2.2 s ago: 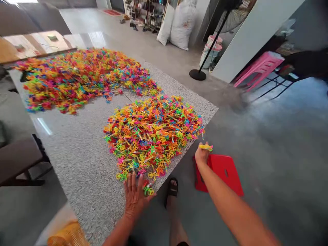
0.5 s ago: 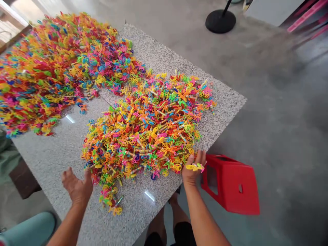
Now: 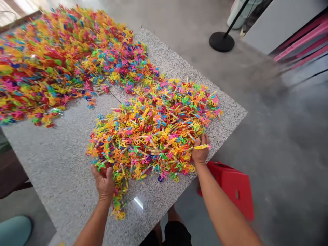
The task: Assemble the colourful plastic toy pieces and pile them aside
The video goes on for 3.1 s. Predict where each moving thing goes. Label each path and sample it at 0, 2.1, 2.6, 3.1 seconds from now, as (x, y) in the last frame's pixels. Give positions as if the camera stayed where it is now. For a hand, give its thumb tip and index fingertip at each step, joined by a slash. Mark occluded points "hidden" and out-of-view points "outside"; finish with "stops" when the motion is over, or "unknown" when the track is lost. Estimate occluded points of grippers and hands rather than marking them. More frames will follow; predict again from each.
heap of assembled colourful toys with sticks: (154, 131) (163, 138) (163, 138) (165, 135)
large heap of colourful plastic toy pieces: (69, 61) (57, 19) (36, 9) (23, 17)
yellow plastic toy with stick: (202, 146) (139, 68) (94, 41) hidden
left hand: (112, 167)/(94, 163) (127, 76)/(126, 80) (75, 57)/(81, 61) (115, 108)/(101, 106)
right hand: (198, 140)/(200, 132) (134, 69)/(136, 74) (86, 47)/(88, 55) unknown

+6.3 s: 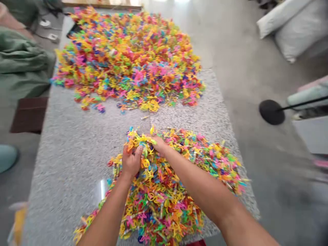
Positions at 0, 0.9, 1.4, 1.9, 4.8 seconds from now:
heap of assembled colourful toys with sticks: (164, 181) (172, 174) (164, 176) (201, 188) (186, 188)
yellow plastic toy with stick: (151, 141) (263, 197) (249, 219) (256, 206) (147, 207)
left hand: (141, 146)/(140, 139) (236, 199)/(242, 185) (236, 226)/(239, 212) (132, 149)/(125, 144) (121, 213)/(119, 199)
right hand: (148, 135)/(144, 140) (252, 188)/(242, 180) (246, 214)/(241, 206) (248, 202)/(251, 189) (148, 211)/(146, 201)

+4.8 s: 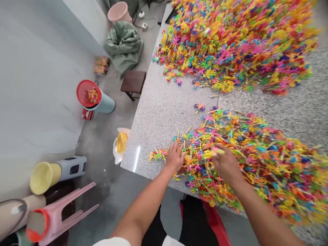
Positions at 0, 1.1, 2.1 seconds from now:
heap of assembled colourful toys with sticks: (246, 161) (223, 160) (235, 165)
yellow plastic toy with stick: (213, 153) (224, 210) (204, 217)
left hand: (184, 153)/(182, 146) (173, 161)/(172, 149) (163, 161)/(162, 152)
right hand: (214, 155)/(211, 150) (207, 192)/(210, 182) (196, 204)/(194, 199)

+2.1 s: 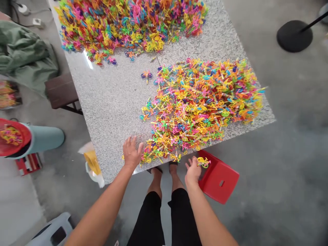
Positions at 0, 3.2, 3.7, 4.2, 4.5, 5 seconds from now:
left hand: (143, 144)/(138, 138) (55, 19)/(66, 25) unknown

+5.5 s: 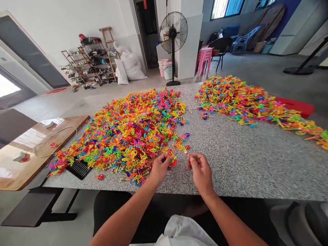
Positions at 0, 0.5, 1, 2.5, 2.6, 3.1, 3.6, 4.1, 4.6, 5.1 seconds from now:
green and pink toy bicycle: (171, 159) (173, 162) (182, 163) (182, 163) (182, 163) (179, 165) (165, 158) (172, 161) (174, 162) (220, 145)
orange toy bicycle with blue and red wheels: hidden hidden hidden (182, 176) (187, 174) (233, 146) stops
small white-tipped stick: (187, 154) (190, 156) (194, 158) (188, 177) (192, 174) hidden hidden hidden hidden hidden
small white-tipped stick: hidden hidden hidden hidden hidden (174, 149) (176, 163) (179, 167) (180, 167) hidden
left hand: (174, 157)/(171, 161) (169, 159)/(169, 160) (170, 160)/(168, 162) (184, 178)/(180, 181) (185, 174)/(182, 177) (176, 169)/(175, 167) (165, 157)/(165, 158) (172, 160)/(172, 161) (174, 161)/(175, 165) (170, 155)/(170, 150)
right hand: (190, 159)/(188, 158) (175, 164)/(175, 165) (195, 161)/(195, 159) (188, 175)/(187, 175) (197, 171)/(196, 171) (176, 152)/(177, 153) (177, 164)/(179, 166) (181, 168)/(181, 169) (183, 167)/(183, 169) (219, 153)/(219, 156)

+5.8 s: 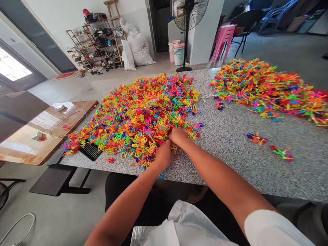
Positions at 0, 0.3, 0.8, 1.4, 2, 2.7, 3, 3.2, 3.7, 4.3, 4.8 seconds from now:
yellow and pink toy bicycle: hidden (176, 146) (193, 150) (196, 154) (201, 159) (308, 136) stops
orange toy bicycle with yellow wheels: hidden hidden hidden hidden hidden hidden hidden hidden hidden (192, 131) (190, 149)
small white-tipped stick: hidden (183, 132) (193, 151) (196, 155) (200, 161) hidden hidden hidden (319, 140) stops
small white-tipped stick: hidden hidden hidden hidden hidden hidden hidden hidden (199, 144) (206, 150) (202, 152)
left hand: (174, 152)/(173, 146) (174, 151)/(173, 151) (189, 150)/(187, 153) (193, 154)/(190, 157) (194, 159)/(192, 163) (172, 151)/(171, 151) (170, 164)/(169, 157) (170, 168)/(169, 155) (179, 146)/(182, 141) (191, 135)/(191, 138) (193, 148)/(189, 146)
right hand: (170, 136)/(171, 133) (180, 135)/(181, 136) (195, 153)/(194, 152) (198, 156)/(197, 156) (200, 161)/(200, 162) (202, 138)/(200, 137) (169, 141)/(164, 138) (171, 141)/(166, 139) (202, 149)/(201, 147) (208, 152)/(208, 152) (204, 153)/(202, 152)

